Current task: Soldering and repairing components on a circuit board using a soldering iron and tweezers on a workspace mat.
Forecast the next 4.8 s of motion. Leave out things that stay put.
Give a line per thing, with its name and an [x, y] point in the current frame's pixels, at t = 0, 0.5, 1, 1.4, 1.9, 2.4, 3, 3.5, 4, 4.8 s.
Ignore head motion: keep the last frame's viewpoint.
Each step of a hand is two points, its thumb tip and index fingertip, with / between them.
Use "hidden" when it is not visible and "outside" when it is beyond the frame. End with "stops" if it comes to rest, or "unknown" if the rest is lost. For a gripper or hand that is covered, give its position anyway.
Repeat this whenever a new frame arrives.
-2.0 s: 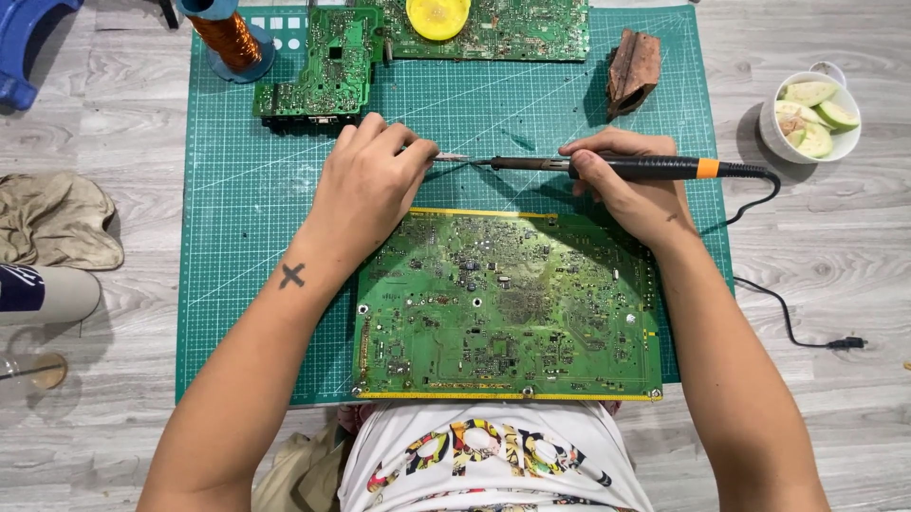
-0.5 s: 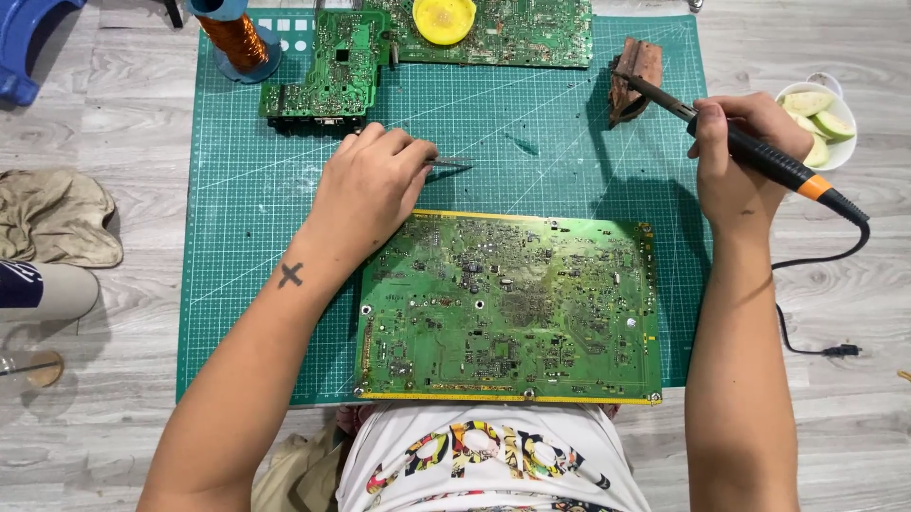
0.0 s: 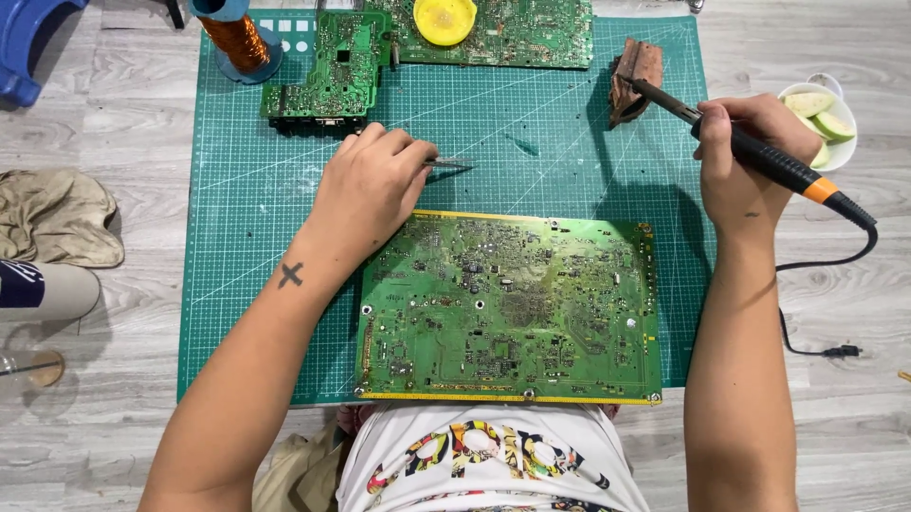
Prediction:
black and orange soldering iron: [732, 139] [730, 140] [721, 154] [738, 148] [739, 133] [748, 132] [731, 164] [651, 196] [646, 195] [641, 198]
metal tweezers: [434, 162] [435, 160] [436, 160] [436, 161] [437, 159] [437, 160] [462, 192] [469, 228] [468, 228] [474, 199]
left hand: [424, 167]/[429, 152] [423, 169]/[428, 150] [424, 170]/[429, 152] [424, 170]/[429, 152] [423, 169]/[428, 152] [426, 167]/[430, 152] [456, 194]/[455, 181] [463, 220]/[456, 212] [463, 217]/[454, 211] [470, 185]/[456, 187]
right hand: [712, 107]/[707, 106] [700, 113]/[705, 108] [675, 131]/[695, 115] [696, 121]/[710, 111] [717, 101]/[711, 105] [733, 100]/[718, 104] [712, 139]/[683, 133] [625, 175]/[605, 195] [620, 175]/[602, 197] [610, 179]/[597, 199]

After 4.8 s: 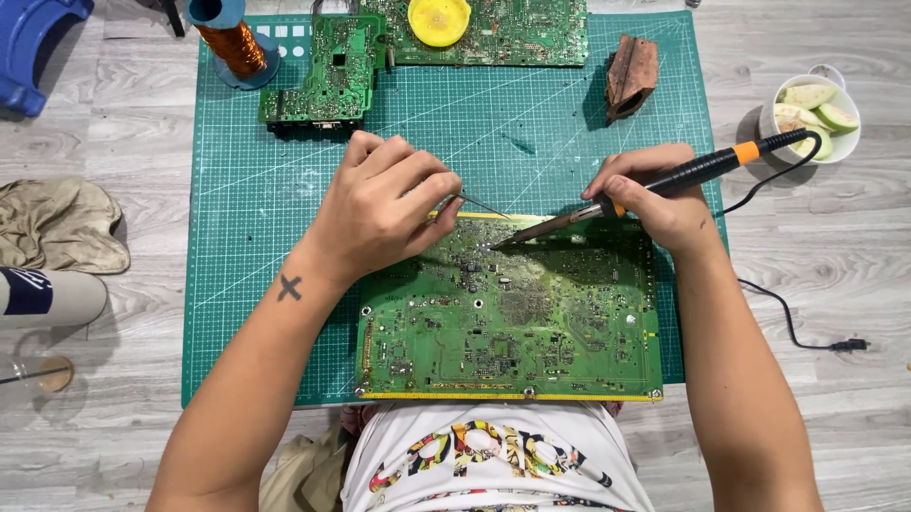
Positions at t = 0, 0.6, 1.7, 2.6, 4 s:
black and orange soldering iron: [636, 195] [633, 195] [624, 186] [612, 185] [640, 170]
metal tweezers: [467, 199] [465, 200] [444, 228] [444, 223] [433, 184]
left hand: [463, 186]/[449, 188] [459, 186]/[449, 183] [445, 213]/[429, 214] [436, 217]/[434, 218] [430, 185]/[423, 177]
right hand: [604, 176]/[592, 197] [602, 176]/[589, 196] [603, 165]/[583, 185] [588, 165]/[572, 186] [624, 141]/[599, 167]

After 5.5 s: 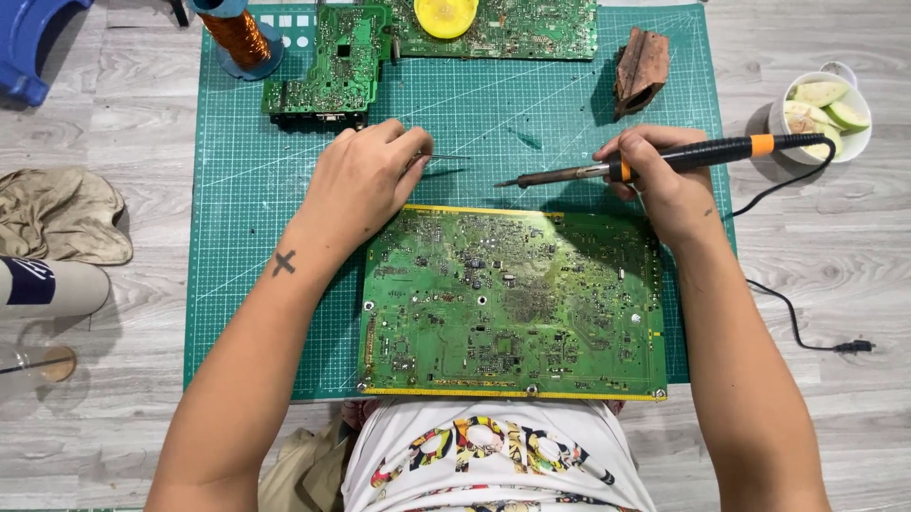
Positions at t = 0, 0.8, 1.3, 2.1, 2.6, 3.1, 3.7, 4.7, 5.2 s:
black and orange soldering iron: [649, 165] [626, 167] [608, 204] [595, 215] [595, 215] [595, 216] [596, 216] [622, 180] [600, 185]
metal tweezers: [430, 156] [460, 156] [488, 163] [496, 173] [497, 175] [496, 172] [497, 181] [442, 148] [440, 151]
left hand: [421, 155]/[418, 153] [440, 153]/[441, 159] [466, 158]/[482, 154] [473, 166]/[491, 164] [474, 164]/[496, 160] [475, 164]/[494, 165] [476, 170]/[497, 167] [429, 152]/[430, 146] [430, 154]/[426, 152]
right hand: [628, 134]/[607, 161] [599, 143]/[584, 153] [564, 194]/[557, 187] [552, 203]/[544, 198] [552, 203]/[544, 199] [552, 204]/[545, 204] [552, 203]/[543, 202] [582, 160]/[573, 160] [562, 170]/[557, 166]

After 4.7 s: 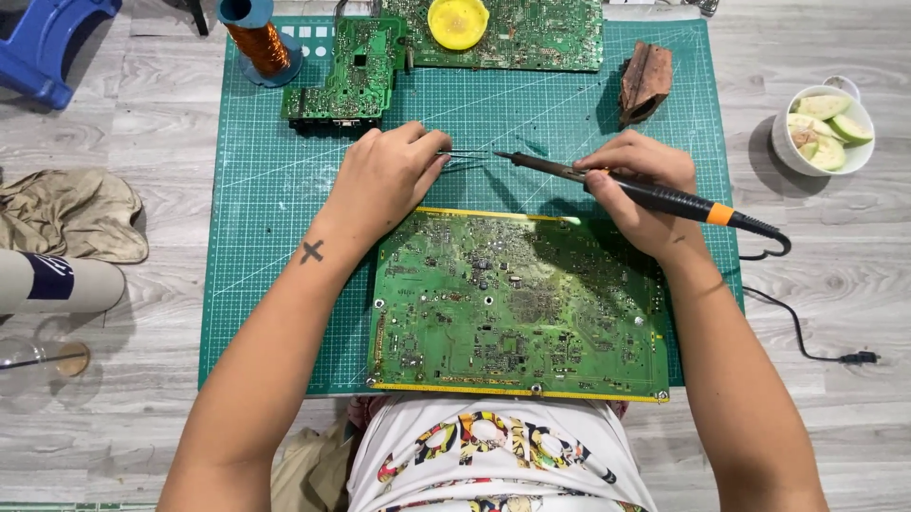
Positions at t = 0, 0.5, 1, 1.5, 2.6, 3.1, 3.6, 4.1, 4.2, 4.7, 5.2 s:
black and orange soldering iron: [623, 186] [603, 191] [612, 184] [618, 182] [656, 154] [667, 154] [670, 151] [694, 153] [722, 151] [789, 133] [779, 134]
metal tweezers: [451, 154] [448, 157] [448, 156] [444, 157] [437, 160] [437, 158] [439, 162] [441, 161] [444, 158] [559, 155] [559, 149]
left hand: [438, 158]/[440, 152] [439, 160]/[435, 157] [441, 159]/[439, 154] [436, 159]/[439, 151] [431, 161]/[429, 150] [434, 160]/[435, 141] [433, 165]/[436, 146] [434, 164]/[440, 146] [443, 162]/[446, 146] [543, 147]/[550, 141] [553, 133]/[551, 134]
right hand: [585, 167]/[577, 167] [567, 176]/[561, 172] [574, 170]/[568, 166] [580, 164]/[573, 162] [632, 128]/[616, 132] [654, 117]/[629, 131] [650, 119]/[631, 127] [683, 112]/[650, 131] [717, 107]/[678, 133] [811, 106]/[761, 114] [801, 105]/[750, 113]

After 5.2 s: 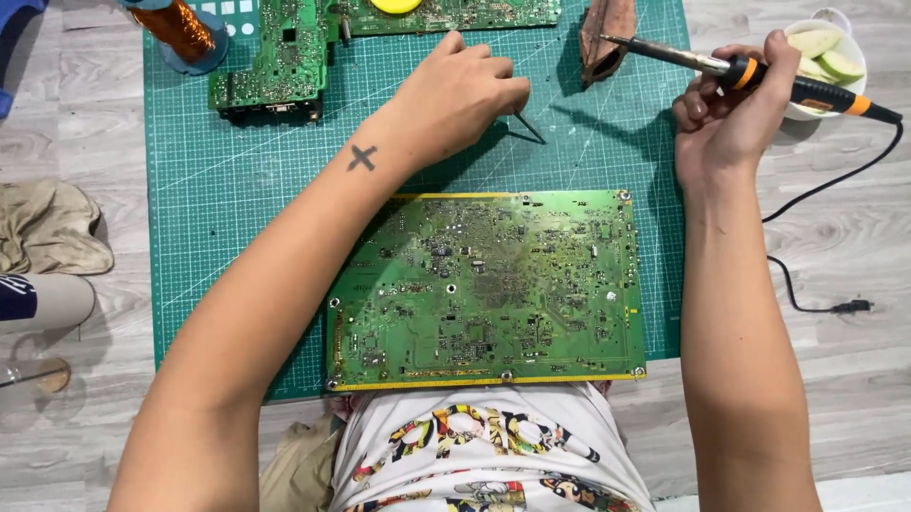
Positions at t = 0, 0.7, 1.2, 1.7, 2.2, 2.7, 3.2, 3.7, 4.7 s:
black and orange soldering iron: [763, 81] [628, 160] [564, 217] [563, 215] [529, 239] [523, 246] [523, 248] [531, 239] [556, 223]
metal tweezers: [520, 118] [418, 156] [452, 176] [441, 177] [461, 228] [457, 224] [455, 219] [464, 244] [458, 193]
left hand: [510, 100]/[509, 101] [403, 151]/[407, 150] [434, 180]/[442, 166] [422, 181]/[435, 163] [462, 231]/[467, 211] [455, 228]/[462, 214] [452, 223]/[455, 213] [476, 226]/[459, 208] [435, 192]/[437, 176]
right hand: [787, 44]/[729, 58] [601, 144]/[568, 140] [501, 208]/[512, 189] [504, 189]/[509, 195] [484, 213]/[485, 212] [475, 221]/[484, 220] [482, 210]/[487, 215] [483, 207]/[483, 209] [514, 179]/[514, 183]

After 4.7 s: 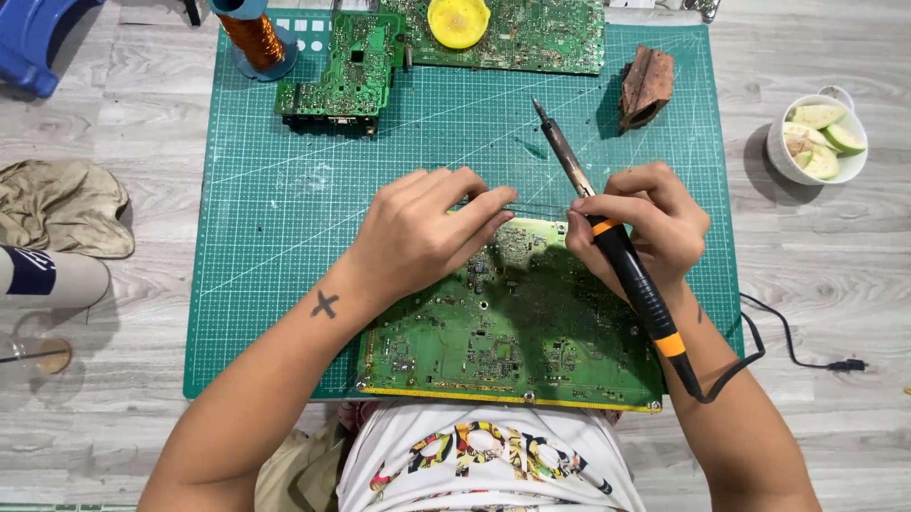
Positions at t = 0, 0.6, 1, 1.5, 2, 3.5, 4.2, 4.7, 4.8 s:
left hand: [505, 206]/[506, 192] [502, 204]/[513, 191] [505, 204]/[519, 188] [512, 210]/[520, 203] [513, 215]/[519, 207] [501, 204]/[507, 195] [516, 217]/[523, 204] stops

